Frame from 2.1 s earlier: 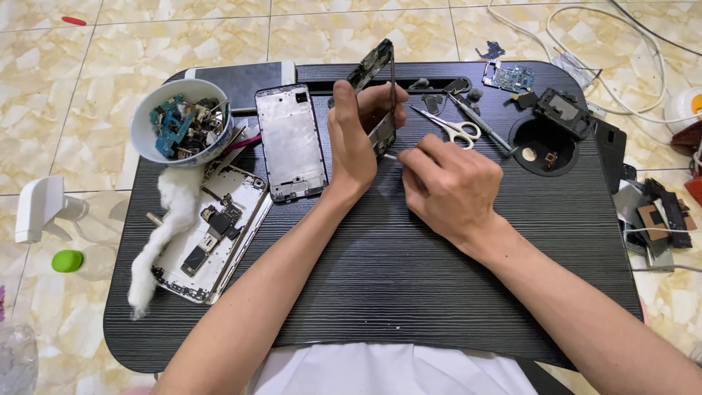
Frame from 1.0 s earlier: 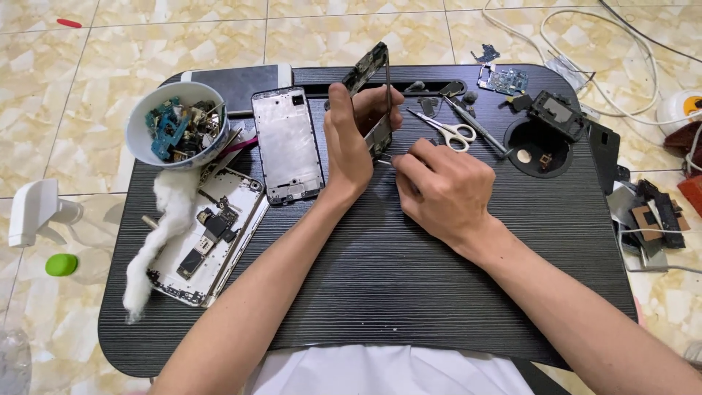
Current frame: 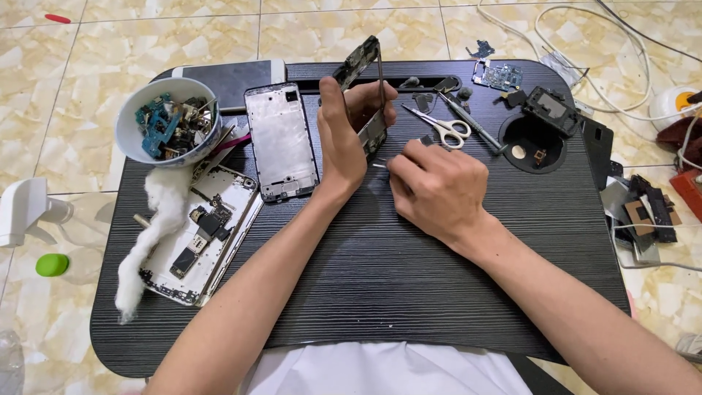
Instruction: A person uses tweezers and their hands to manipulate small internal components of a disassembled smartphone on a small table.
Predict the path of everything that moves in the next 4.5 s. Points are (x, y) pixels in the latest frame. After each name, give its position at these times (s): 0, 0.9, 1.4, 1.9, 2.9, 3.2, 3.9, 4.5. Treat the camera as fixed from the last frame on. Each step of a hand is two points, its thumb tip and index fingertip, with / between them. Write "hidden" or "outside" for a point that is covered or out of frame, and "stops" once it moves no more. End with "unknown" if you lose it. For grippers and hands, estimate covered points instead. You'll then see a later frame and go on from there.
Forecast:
open metal smartphone midframe: (364, 98) (364, 98) (365, 97) (353, 98) (341, 104) (341, 103) (343, 101) (355, 102)
thin metal tweezers: (382, 167) (387, 156) (386, 155) (393, 149) (397, 138) (389, 145) (400, 128) (392, 141)
left hand: (322, 85)/(397, 95) (323, 85)/(397, 94) (324, 85)/(398, 95) (303, 86)/(390, 87) (275, 86)/(377, 81) (278, 81)/(379, 80) (284, 87)/(382, 84) (311, 84)/(395, 90)
right hand: (395, 159)/(401, 174) (399, 150)/(404, 168) (402, 150)/(406, 165) (407, 146)/(409, 158) (408, 140)/(408, 138) (398, 147)/(400, 147) (412, 136)/(408, 123) (408, 146)/(400, 140)

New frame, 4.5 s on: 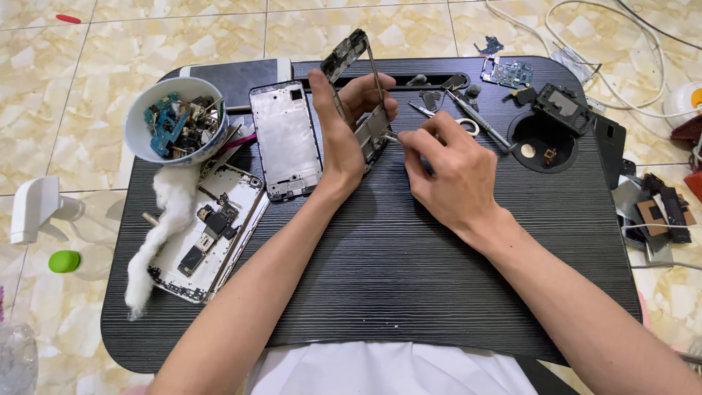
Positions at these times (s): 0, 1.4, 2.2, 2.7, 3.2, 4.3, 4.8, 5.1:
thin metal tweezers: (395, 139) (397, 144) (382, 152) stops
left hand: (313, 83)/(397, 88) (326, 82)/(399, 91) (322, 83)/(397, 84) (321, 81)/(395, 89) (323, 81)/(396, 95) (321, 81)/(394, 95) (314, 78)/(391, 89) (299, 83)/(382, 89)
right hand: (411, 144)/(402, 138) (400, 151)/(396, 146) (394, 143)/(383, 145) (392, 146)/(382, 148) (395, 148)/(387, 146) (391, 143)/(379, 142) stops

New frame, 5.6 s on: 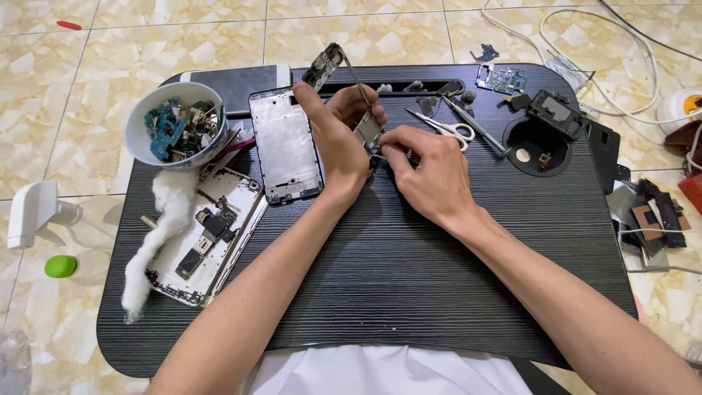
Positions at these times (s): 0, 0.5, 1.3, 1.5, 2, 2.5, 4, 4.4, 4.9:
open metal smartphone midframe: (344, 102) (345, 102) (350, 102) (353, 103) (370, 104) (378, 104) stops
left hand: (298, 90)/(379, 95) (296, 91)/(378, 96) (305, 92)/(385, 99) (309, 90)/(388, 100) (335, 91)/(400, 109) (342, 92)/(406, 113) stops
right hand: (391, 146)/(375, 144) (392, 145)/(377, 146) (392, 150)/(379, 152) (391, 151)/(379, 153) (397, 150)/(387, 150) stops

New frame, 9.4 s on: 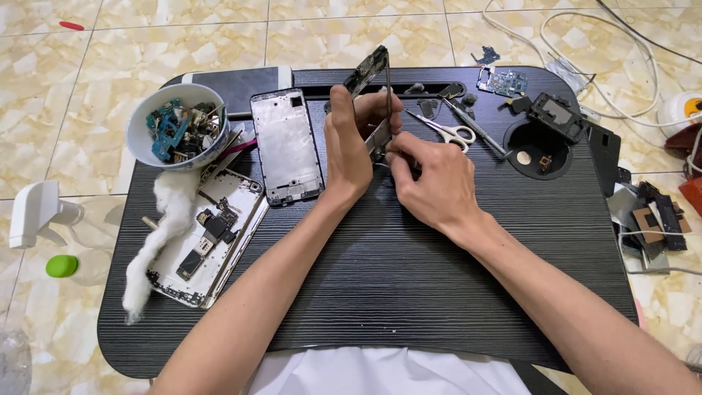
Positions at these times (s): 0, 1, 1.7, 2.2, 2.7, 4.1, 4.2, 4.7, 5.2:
left hand: (335, 91)/(401, 115) (330, 87)/(399, 108) (320, 95)/(397, 110) (322, 92)/(396, 106) (322, 94)/(397, 111) (335, 96)/(402, 117) stops

